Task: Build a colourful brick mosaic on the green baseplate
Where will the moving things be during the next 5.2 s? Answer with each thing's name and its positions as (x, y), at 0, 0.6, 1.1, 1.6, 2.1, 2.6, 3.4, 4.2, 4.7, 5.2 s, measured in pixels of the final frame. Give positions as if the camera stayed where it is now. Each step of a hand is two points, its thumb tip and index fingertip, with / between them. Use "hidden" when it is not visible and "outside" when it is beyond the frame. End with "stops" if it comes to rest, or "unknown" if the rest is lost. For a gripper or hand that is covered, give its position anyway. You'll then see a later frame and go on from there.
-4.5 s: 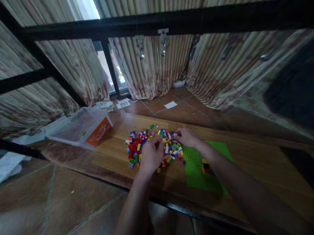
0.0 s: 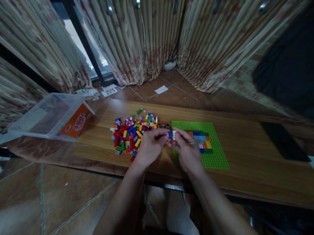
white brick: (174, 135) (176, 138) (177, 137) (169, 137) (167, 137) (163, 137) (168, 137) hidden hidden hidden
small yellow brick: hidden hidden hidden hidden hidden hidden hidden (217, 127) (223, 136) (206, 142)
left hand: (171, 137)/(173, 133) (174, 138)/(172, 135) (153, 133)/(154, 130) (146, 136)/(151, 128) (158, 119)/(155, 118) (157, 119)/(157, 121) (172, 129)/(170, 138) (155, 129)/(154, 132) (152, 131)/(151, 133) (152, 130)/(150, 133)
right hand: (175, 132)/(173, 129) (170, 135)/(170, 137) (168, 135)/(168, 134) (163, 138)/(161, 132) (164, 141)/(159, 133) (165, 139)/(161, 132) (169, 136)/(169, 141) (219, 128)/(216, 126) (223, 135)/(222, 133) (208, 141)/(205, 140)

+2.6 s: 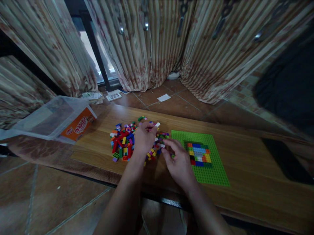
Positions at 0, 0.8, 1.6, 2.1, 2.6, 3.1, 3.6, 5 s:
small yellow brick: hidden hidden (217, 141) (224, 151) (206, 155) (207, 152) (206, 153) (202, 152)
left hand: (157, 128)/(157, 129) (171, 139)/(169, 149) (155, 138)/(153, 140) (152, 139)/(150, 141) (151, 139)/(149, 140) (150, 138)/(148, 139) stops
right hand: (164, 149)/(161, 141) (168, 147)/(168, 151) (219, 142)/(216, 140) (223, 149)/(222, 147) (207, 154)/(205, 152) (208, 151)/(204, 152) (206, 152)/(204, 154) (202, 151)/(200, 152)

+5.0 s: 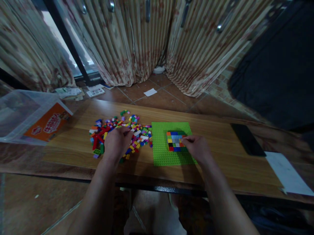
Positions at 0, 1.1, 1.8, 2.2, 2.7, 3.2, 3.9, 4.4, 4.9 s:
small yellow brick: hidden hidden hidden (171, 135) (185, 139) (181, 139) (183, 137) stops
right hand: (182, 139)/(181, 141) (139, 150)/(133, 149) (129, 159)/(128, 159) (171, 137)/(170, 134) (186, 141)/(184, 139) (184, 140)/(180, 137) (184, 140)/(181, 140) stops

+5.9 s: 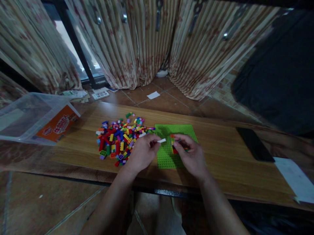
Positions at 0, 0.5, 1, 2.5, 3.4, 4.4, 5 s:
white brick: hidden hidden hidden hidden hidden (162, 140) (172, 146)
white brick: (162, 140) (159, 149) (149, 158) (190, 145) (188, 145) hidden hidden
left hand: (159, 144)/(163, 143) (145, 138)/(149, 137) (144, 137)/(147, 138) (145, 137)/(147, 138) (142, 139)/(146, 138) (164, 142)/(163, 137) (172, 144)/(175, 144)
right hand: (175, 143)/(173, 138) (161, 151)/(158, 152) (152, 159)/(148, 161) (190, 144)/(189, 145) (189, 139)/(188, 140) (172, 145)/(170, 142) (172, 147)/(170, 144)

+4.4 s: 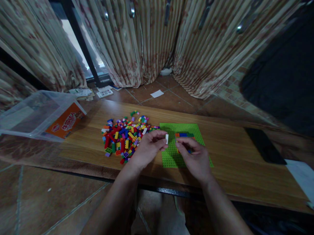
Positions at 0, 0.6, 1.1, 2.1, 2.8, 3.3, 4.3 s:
white brick: (167, 138) (177, 145) (202, 143) (196, 144) stops
left hand: (169, 140)/(168, 135) (177, 143)/(180, 143) (172, 144)/(174, 141) (175, 150)/(176, 147) (175, 152)/(175, 149) stops
right hand: (177, 144)/(175, 141) (178, 146)/(175, 143) (204, 143)/(202, 142) (199, 142)/(195, 144) (198, 142)/(195, 144) stops

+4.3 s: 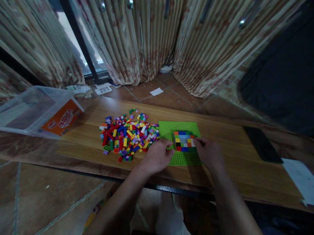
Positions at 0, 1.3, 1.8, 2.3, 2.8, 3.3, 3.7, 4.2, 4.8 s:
small red brick: hidden hidden hidden (144, 151) (144, 151) (176, 141) (192, 144) (197, 141) (194, 140)
left hand: (173, 150)/(175, 149) (164, 140)/(167, 138) (141, 131)/(144, 128) (137, 130)/(141, 128) (135, 129)/(139, 128) (138, 130)/(141, 128) stops
right hand: (195, 140)/(193, 141) (195, 138)/(192, 135) (195, 140)/(188, 138) (156, 151)/(149, 150) (146, 152)/(144, 153) (178, 142)/(176, 142) (195, 143)/(195, 144) (196, 141)/(197, 141) (194, 139)/(196, 139)

